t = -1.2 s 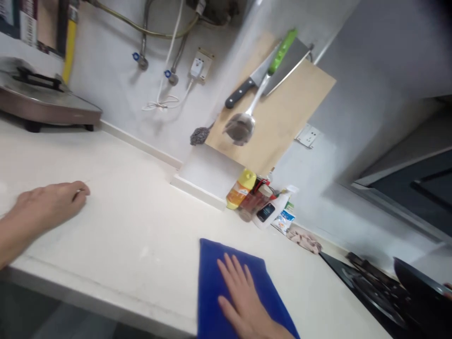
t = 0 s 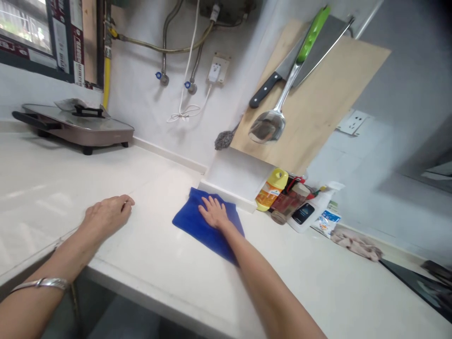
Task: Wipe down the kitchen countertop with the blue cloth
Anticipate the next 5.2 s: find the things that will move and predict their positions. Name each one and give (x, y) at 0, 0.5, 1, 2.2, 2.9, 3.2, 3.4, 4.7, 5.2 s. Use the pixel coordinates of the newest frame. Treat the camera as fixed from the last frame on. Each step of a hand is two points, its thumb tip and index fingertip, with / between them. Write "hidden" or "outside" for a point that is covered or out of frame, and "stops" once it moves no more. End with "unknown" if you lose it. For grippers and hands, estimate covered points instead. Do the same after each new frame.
blue cloth: (210, 222) (252, 255) (274, 288) (152, 197) (86, 222) (159, 255) (207, 276) (168, 190) (125, 189)
left hand: (127, 203)/(131, 205) (128, 203)/(130, 203) (254, 244)/(251, 234) (174, 197)/(172, 189) (129, 213)/(120, 200) (187, 260)/(184, 235) (236, 292)/(228, 258) (188, 188)/(183, 181) (153, 186)/(144, 178)
right hand: (199, 206)/(203, 199) (236, 233)/(239, 222) (261, 252)/(250, 244) (311, 264)/(303, 259) (315, 271)/(302, 264) (320, 272)/(304, 265) (317, 273)/(300, 266) (302, 274)/(292, 268) (308, 269)/(295, 266)

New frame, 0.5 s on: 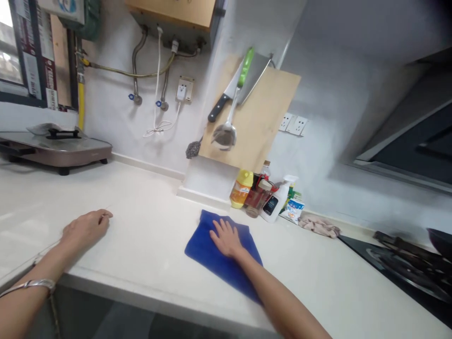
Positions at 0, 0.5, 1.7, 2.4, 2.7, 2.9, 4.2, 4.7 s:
blue cloth: (226, 249) (237, 270) (132, 209) (66, 238) (136, 258) (180, 269) (148, 201) (105, 205)
left hand: (107, 217)/(110, 217) (215, 235)/(217, 228) (154, 206)/(153, 199) (109, 225)/(100, 215) (163, 259)/(162, 238) (206, 278)/(201, 253) (168, 197)/(164, 191) (133, 199)/(124, 193)
right hand: (210, 231)/(215, 221) (226, 242)/(221, 238) (270, 247)/(267, 245) (269, 250)/(261, 247) (271, 250)/(261, 248) (269, 252)/(259, 249) (262, 256)/(255, 253) (265, 251)/(256, 250)

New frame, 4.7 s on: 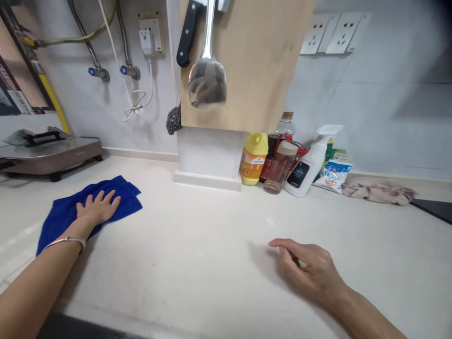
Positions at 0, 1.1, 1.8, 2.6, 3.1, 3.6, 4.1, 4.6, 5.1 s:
blue cloth: (90, 209) (209, 283) (246, 269) (138, 225) (234, 284) (232, 291) (238, 249) (260, 267) (294, 287)
left hand: (119, 197)/(112, 191) (247, 291)/(239, 254) (277, 278)/(273, 250) (175, 219)/(173, 205) (290, 310)/(266, 263) (242, 294)/(243, 253) (229, 246)/(232, 229) (186, 206)/(191, 213) (188, 212)/(194, 213)
right hand: (286, 250)/(272, 248) (279, 246)/(267, 242) (302, 237)/(286, 233) (278, 240)/(269, 215) (269, 256)/(257, 247) (244, 277)/(236, 242) (250, 238)/(247, 218) (259, 258)/(254, 234) (279, 276)/(268, 246)

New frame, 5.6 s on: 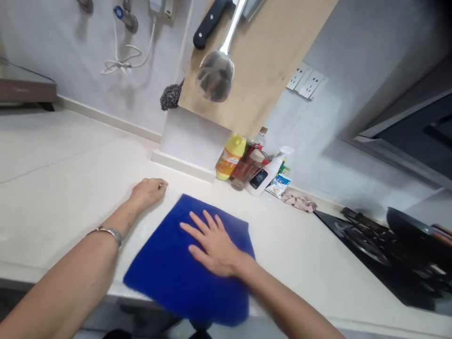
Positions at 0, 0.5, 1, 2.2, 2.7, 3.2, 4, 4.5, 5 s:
blue cloth: (199, 256) (242, 221) (297, 259) (258, 234) (312, 247) (338, 284) (200, 252) (197, 208) (248, 223)
right hand: (188, 252)/(181, 226) (235, 209)/(233, 199) (287, 242)/(285, 231) (252, 222)/(245, 210) (305, 233)/(302, 226) (326, 269)/(325, 258) (195, 242)/(192, 216) (190, 197)/(191, 187) (243, 211)/(243, 203)

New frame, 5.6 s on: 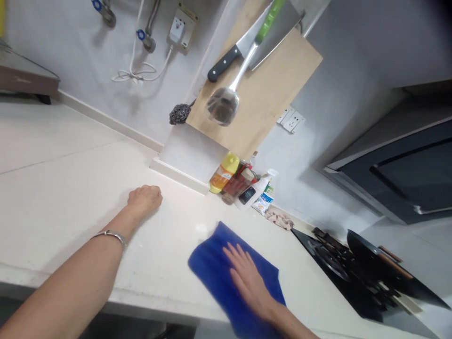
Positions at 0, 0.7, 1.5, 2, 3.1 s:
blue cloth: (239, 278) (154, 224) (218, 231) (251, 270) (239, 233)
left hand: (158, 195)/(159, 197) (151, 171)/(155, 173) (150, 186)/(152, 193) (151, 191)/(153, 196) (153, 190)/(152, 191)
right hand: (230, 271)/(224, 250) (144, 207)/(143, 194) (212, 217)/(211, 208) (242, 264)/(238, 245) (235, 220)/(232, 212)

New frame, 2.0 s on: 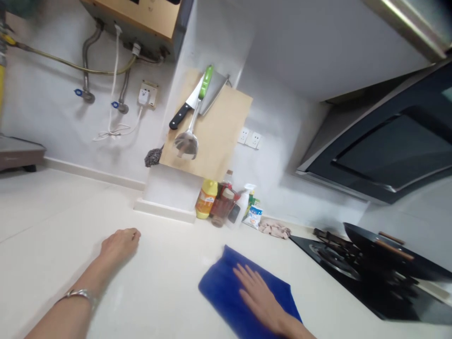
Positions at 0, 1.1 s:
blue cloth: (249, 297) (235, 258)
right hand: (238, 292)/(233, 271) (227, 244)/(224, 236)

